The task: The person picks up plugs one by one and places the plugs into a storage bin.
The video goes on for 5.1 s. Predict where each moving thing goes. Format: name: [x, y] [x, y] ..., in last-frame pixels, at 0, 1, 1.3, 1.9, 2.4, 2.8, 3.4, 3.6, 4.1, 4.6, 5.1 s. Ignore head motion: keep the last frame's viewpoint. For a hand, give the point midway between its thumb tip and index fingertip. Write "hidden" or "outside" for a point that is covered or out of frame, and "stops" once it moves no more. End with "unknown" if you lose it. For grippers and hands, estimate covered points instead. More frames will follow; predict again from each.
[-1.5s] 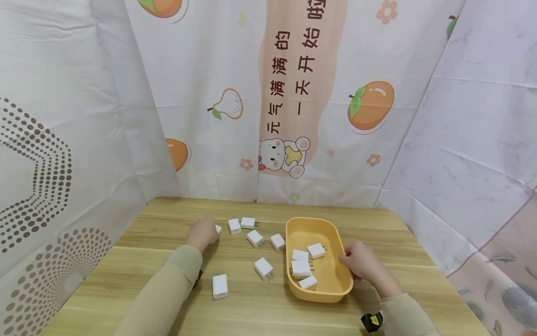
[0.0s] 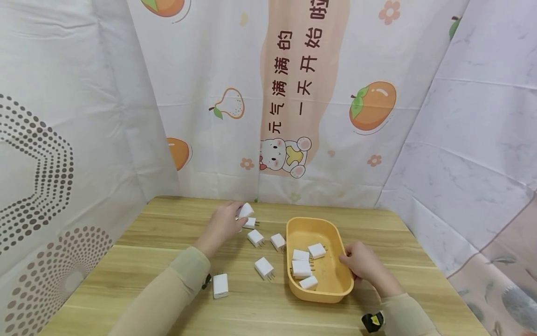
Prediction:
white charger plug: [245, 211] [282, 224] [290, 228] [300, 237] [302, 240] [304, 246] [304, 252] stops
left hand: [250, 212] [288, 226] [297, 231] [307, 240] [308, 244] [309, 249] [307, 250] [306, 249] [301, 242] [283, 236] [267, 249]

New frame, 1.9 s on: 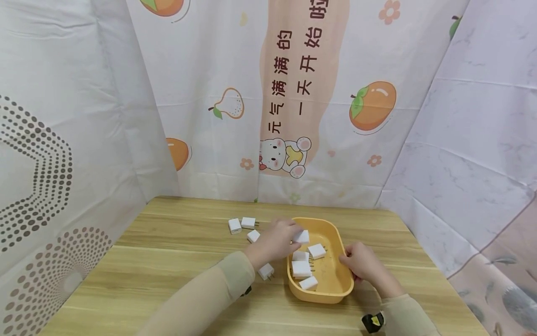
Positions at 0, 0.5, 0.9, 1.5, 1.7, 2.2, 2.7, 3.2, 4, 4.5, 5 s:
white charger plug: [300, 237] [302, 241] [304, 246] [303, 253] stops
left hand: [307, 240] [308, 244] [309, 249] [307, 250] [306, 249] [301, 242] [282, 237] [267, 250] [246, 272] [232, 284] [229, 291]

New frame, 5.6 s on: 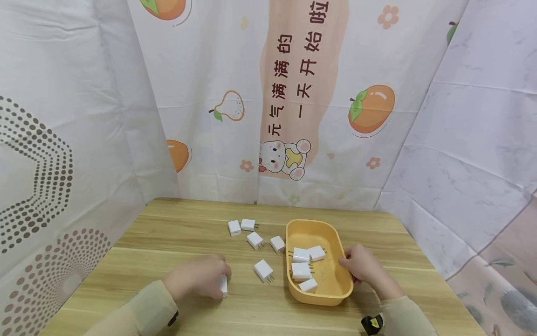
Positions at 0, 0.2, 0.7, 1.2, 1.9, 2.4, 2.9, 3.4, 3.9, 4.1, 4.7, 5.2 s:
white charger plug: [222, 286] [223, 286] [224, 285] [226, 281] [236, 264] [250, 252] [268, 247] [281, 249] [293, 251] [301, 253] [312, 261] [311, 261]
left hand: [226, 293] [226, 293] [225, 293] [226, 289] [245, 265] [260, 255] [279, 250] [292, 252] [306, 254] [312, 256] [322, 266] [322, 265]

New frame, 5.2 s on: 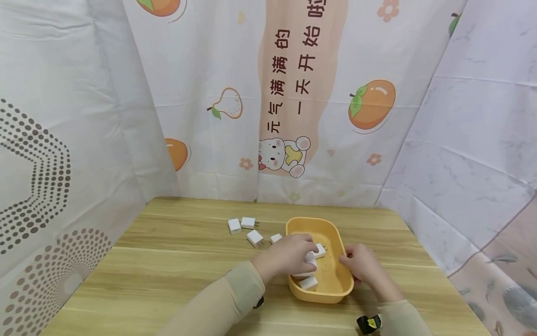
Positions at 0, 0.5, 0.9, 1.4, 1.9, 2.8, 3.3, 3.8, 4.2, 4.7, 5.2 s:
left hand: [322, 263] [321, 262] [315, 255] [298, 244] [283, 240] [261, 239] [255, 244] [259, 253] [263, 259] [270, 270] [268, 273]

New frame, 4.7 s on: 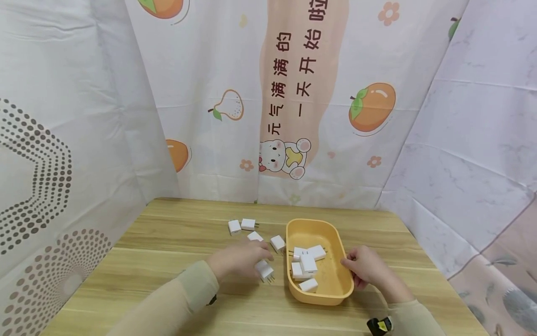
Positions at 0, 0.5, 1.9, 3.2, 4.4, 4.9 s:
white charger plug: [264, 270] [266, 271] [265, 271] [262, 248] [268, 239] [285, 239]
left hand: [270, 271] [268, 275] [266, 275] [268, 251] [276, 242] [293, 242]

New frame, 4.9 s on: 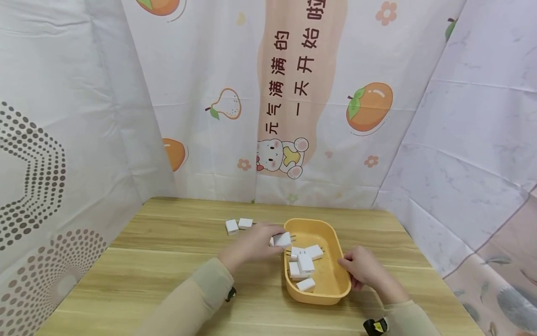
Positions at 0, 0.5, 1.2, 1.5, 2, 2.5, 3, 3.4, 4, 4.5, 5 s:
white charger plug: [282, 239] [294, 234] [297, 233] [298, 236] [298, 244] stops
left hand: [290, 242] [302, 238] [304, 236] [305, 238] [301, 238] [301, 237] [296, 231] [290, 227] [275, 224] [264, 223] [262, 225]

